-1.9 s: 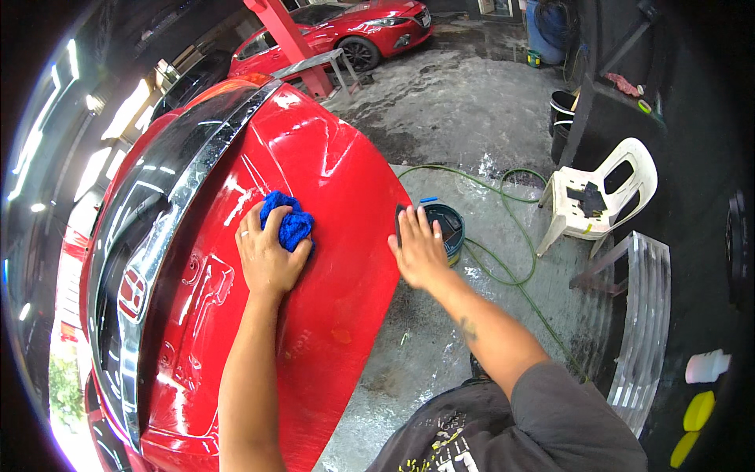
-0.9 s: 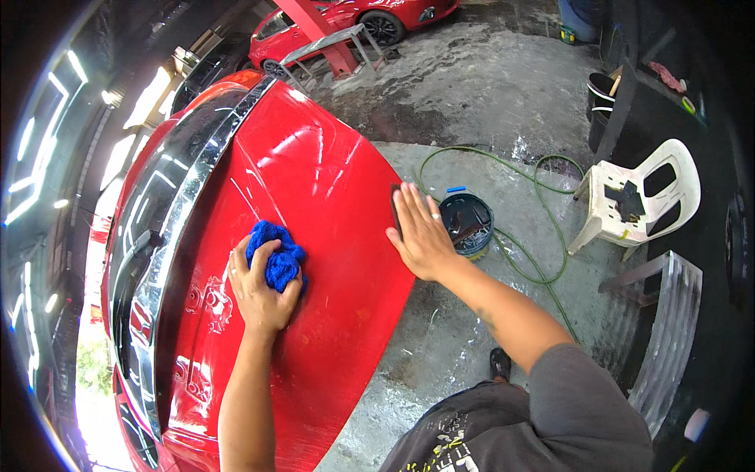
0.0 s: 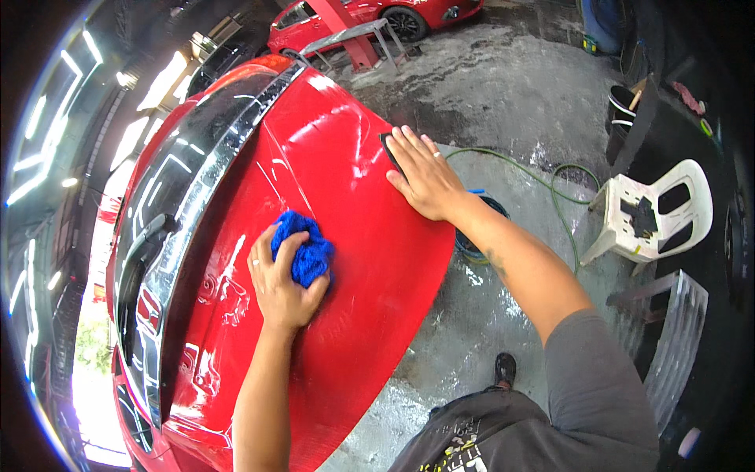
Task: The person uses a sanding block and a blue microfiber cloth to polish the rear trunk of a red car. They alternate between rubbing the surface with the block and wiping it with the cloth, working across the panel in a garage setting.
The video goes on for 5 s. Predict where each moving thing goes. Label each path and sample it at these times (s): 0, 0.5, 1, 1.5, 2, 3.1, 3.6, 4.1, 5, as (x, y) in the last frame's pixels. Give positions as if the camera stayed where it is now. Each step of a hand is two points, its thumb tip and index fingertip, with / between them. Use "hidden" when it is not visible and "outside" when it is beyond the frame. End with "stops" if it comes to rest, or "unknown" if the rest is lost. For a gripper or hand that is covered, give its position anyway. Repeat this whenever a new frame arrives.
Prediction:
blue microfiber cloth: (303, 248) (300, 243) (284, 233) (284, 227) (288, 230) (301, 233) (315, 222) (298, 240) (309, 228)
black sanding block: (390, 150) (362, 279) (345, 254) (363, 205) (362, 213) (390, 333) (437, 221) (400, 171) (398, 183)
left hand: (317, 269)/(302, 238) (313, 262)/(301, 231) (299, 245)/(284, 218) (299, 244)/(277, 213) (297, 248)/(272, 214) (308, 244)/(295, 211) (318, 244)/(310, 214) (305, 263)/(296, 228) (319, 250)/(305, 221)
right hand: (390, 180)/(395, 139) (352, 319)/(360, 278) (337, 295)/(348, 252) (351, 243)/(365, 202) (350, 254)/(365, 212) (379, 357)/(395, 325) (419, 253)/(432, 217) (377, 212)/(400, 165) (367, 218)/(393, 177)

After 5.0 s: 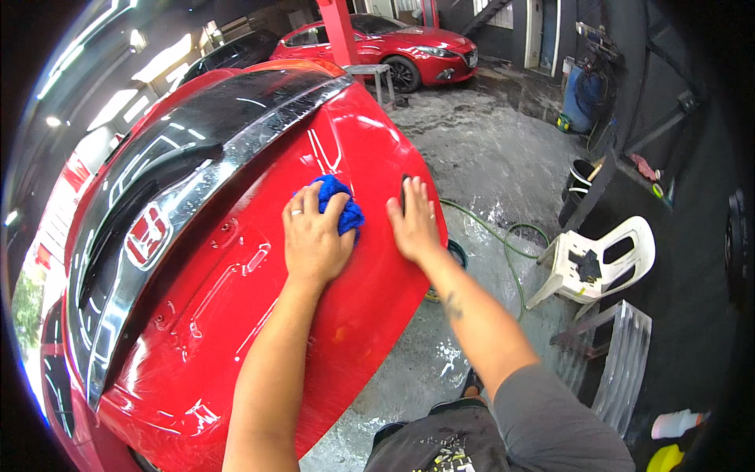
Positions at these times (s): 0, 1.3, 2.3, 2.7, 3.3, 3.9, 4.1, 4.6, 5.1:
blue microfiber cloth: (339, 204) (417, 148) (330, 185) (329, 186) (314, 196) (320, 193) (321, 192) (323, 193) (343, 220)
black sanding block: (406, 191) (367, 282) (365, 274) (351, 277) (317, 330) (347, 267) (343, 272) (355, 296) (415, 230)
left hand: (341, 226)/(338, 196) (463, 257)/(450, 250) (367, 222)/(359, 271) (364, 236)/(347, 275) (326, 271)/(307, 325) (353, 220)/(326, 266) (362, 224)/(329, 268) (376, 252)/(349, 293) (421, 192)/(403, 226)
right hand: (377, 214)/(401, 187) (426, 161)/(402, 144) (340, 182)/(327, 178) (336, 186)/(324, 179) (322, 197)/(305, 184) (328, 195)/(310, 185) (332, 195)/(312, 185) (334, 194)/(316, 185) (356, 215)/(343, 223)

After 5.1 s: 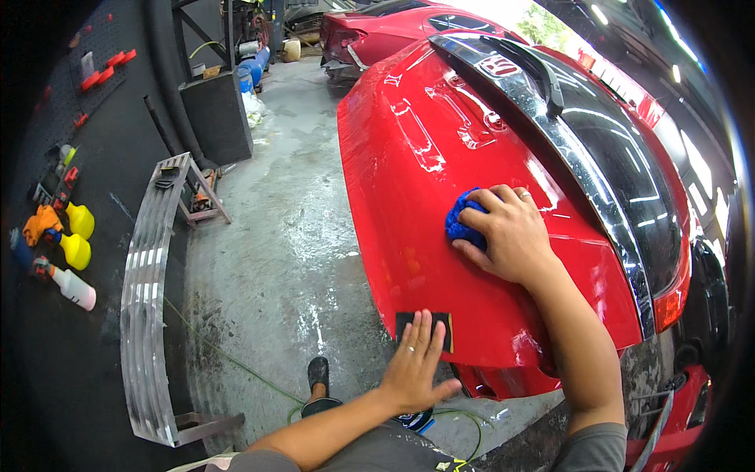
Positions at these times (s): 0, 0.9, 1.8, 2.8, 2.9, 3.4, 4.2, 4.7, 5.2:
black sanding block: (425, 330) (427, 325) (393, 270) (393, 282) (394, 289) (398, 303) (377, 237) (383, 225) (382, 218)
left hand: (459, 373)/(435, 311) (470, 354)/(434, 299) (434, 297)/(396, 256) (425, 321)/(403, 278) (422, 328)/(396, 287) (431, 319)/(392, 281) (385, 246)/(359, 217) (376, 239)/(382, 215) (395, 235)/(390, 215)
right hand: (468, 242)/(463, 215) (469, 242)/(464, 215) (467, 240)/(469, 218) (470, 241)/(471, 216) (471, 242)/(468, 215) (454, 251)/(454, 220) (459, 255)/(459, 221) (461, 251)/(456, 219) (469, 255)/(457, 222)

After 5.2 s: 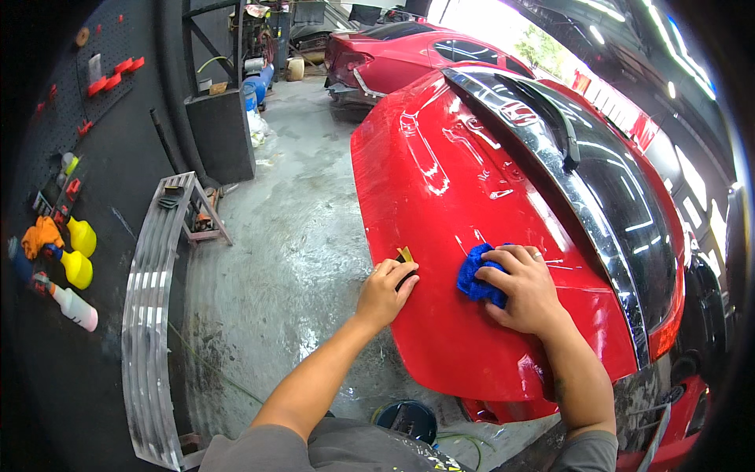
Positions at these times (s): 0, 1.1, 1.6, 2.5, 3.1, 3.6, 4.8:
blue microfiber cloth: (480, 275) (450, 227) (457, 245) (458, 245) (461, 248) (462, 248) (457, 244)
black sanding block: (403, 262) (422, 312) (388, 217) (388, 232) (406, 291) (401, 268) (396, 209)
left hand: (416, 279)/(412, 261) (437, 326)/(422, 292) (405, 238)/(388, 215) (401, 246)/(385, 224) (417, 293)/(402, 263) (411, 283)/(397, 255) (410, 228)/(393, 206)
right hand: (489, 302)/(480, 274) (452, 241)/(458, 220) (455, 261)/(460, 237) (456, 262)/(462, 241) (458, 264)/(465, 242) (458, 265)/(466, 244) (453, 263)/(460, 240)

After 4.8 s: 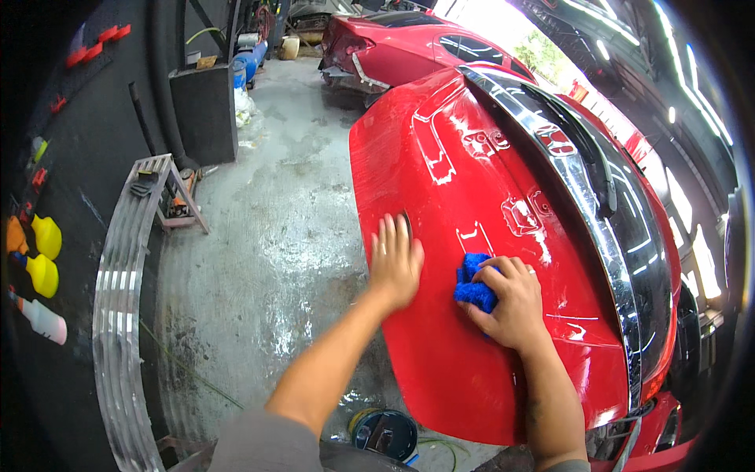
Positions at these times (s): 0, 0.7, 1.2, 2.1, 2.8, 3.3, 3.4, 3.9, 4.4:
blue microfiber cloth: (475, 284) (474, 284) (482, 280) (495, 273) (491, 271) (493, 277) (488, 274) (486, 276) (483, 278)
black sanding block: (401, 228) (435, 294) (443, 288) (454, 263) (446, 221) (452, 242) (453, 324) (425, 332) (416, 336)
left hand: (416, 252)/(397, 223) (439, 309)/(429, 269) (450, 311)/(440, 269) (462, 292)/(451, 251) (458, 247)/(441, 210) (455, 266)/(444, 226) (458, 333)/(456, 288) (437, 345)/(427, 302) (422, 335)/(412, 295)
right hand: (468, 305)/(480, 281) (467, 306)/(478, 281) (477, 290)/(491, 269) (487, 282)/(502, 264) (483, 282)/(496, 263) (482, 285)/(495, 266) (482, 287)/(495, 267) stops

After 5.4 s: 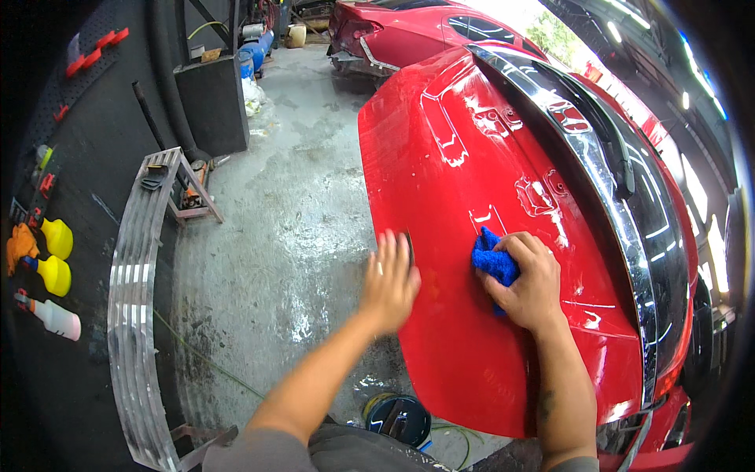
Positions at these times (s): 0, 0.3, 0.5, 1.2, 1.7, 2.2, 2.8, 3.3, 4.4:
blue microfiber cloth: (494, 262) (493, 258) (488, 256) (569, 303) (573, 306) (570, 306) (580, 300) (585, 293) (511, 170)
black sanding block: (402, 250) (408, 258) (431, 371) (428, 260) (464, 257) (448, 212) (436, 161) (469, 333) (469, 125)
left hand: (414, 275)/(398, 240) (423, 284)/(405, 248) (439, 381)/(431, 341) (450, 292)/(424, 255) (475, 288)/(453, 247) (458, 238)/(442, 201) (446, 188)/(435, 157) (449, 358)/(477, 324) (454, 124)/(457, 116)
right hand: (488, 272)/(500, 250) (486, 272)/(497, 246) (484, 273)/(492, 243) (571, 312)/(585, 296) (568, 316)/(582, 294) (565, 324)/(583, 298) (574, 319)/(592, 303) (577, 307)/(595, 293) (491, 180)/(526, 149)

